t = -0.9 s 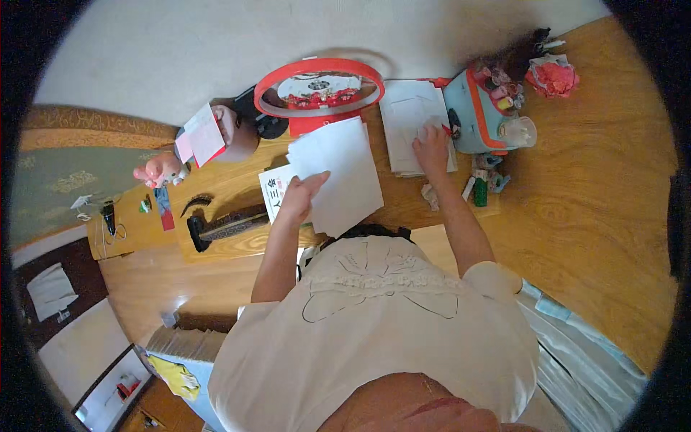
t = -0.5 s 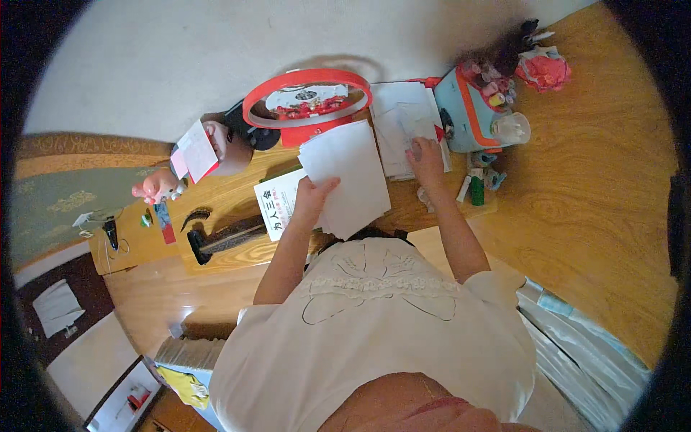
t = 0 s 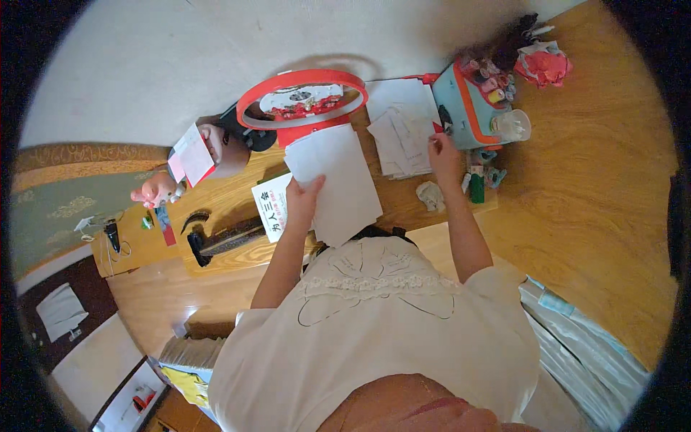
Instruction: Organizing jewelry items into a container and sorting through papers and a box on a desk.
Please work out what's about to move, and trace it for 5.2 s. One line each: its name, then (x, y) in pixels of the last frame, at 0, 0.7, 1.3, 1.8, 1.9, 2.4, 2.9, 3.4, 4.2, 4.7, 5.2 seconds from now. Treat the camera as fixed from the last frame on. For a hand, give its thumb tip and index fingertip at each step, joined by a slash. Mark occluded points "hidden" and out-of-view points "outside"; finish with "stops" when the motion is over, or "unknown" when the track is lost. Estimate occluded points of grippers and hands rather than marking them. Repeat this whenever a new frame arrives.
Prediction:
stack of white papers: (336, 184) (332, 182) (331, 187) (352, 183) (355, 184) (368, 211) (370, 221) (366, 232) (351, 201) (360, 148) (361, 203)
folded printed paper sheet: (410, 135) (410, 135) (410, 135) (425, 131) (421, 133) (366, 167) (380, 155) (369, 170) (373, 179) (378, 197) (364, 187)
small black object: (445, 119) (443, 120) (453, 149) (461, 180) stops
left hand: (324, 178)/(316, 169) (310, 179)/(276, 152) (310, 182)/(312, 168) (338, 176)/(340, 168) (346, 175)/(347, 168) (365, 176)/(363, 173) (343, 168)/(346, 169) (327, 156)/(351, 162) (352, 178)/(354, 171) (361, 196)/(359, 163) (355, 180)/(355, 171)
right hand: (427, 147)/(430, 141) (442, 133)/(449, 125) (445, 171)/(455, 162) (431, 150)/(435, 140) (427, 156)/(432, 142) (382, 185)/(379, 169) (436, 153)/(428, 151) (390, 213)/(383, 204) (389, 176)/(383, 166) (400, 175)/(408, 156) (386, 158)/(395, 153)

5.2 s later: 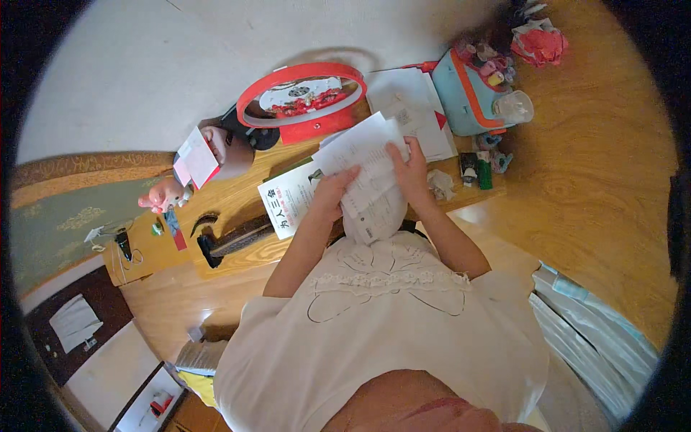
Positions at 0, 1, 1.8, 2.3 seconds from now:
stack of white papers: (367, 194) (320, 140) (316, 135) (354, 148)
folded printed paper sheet: (369, 178) (339, 188) (348, 189) (367, 217)
small folded paper slips: (415, 121) (422, 90) (414, 118) (367, 181)
left hand: (359, 172)/(359, 163) (310, 176)/(310, 167) (311, 174)/(315, 165) (344, 170)/(348, 161)
right hand: (389, 148)/(398, 142) (428, 102)/(433, 90) (424, 115)/(427, 108) (383, 168)/(384, 155)

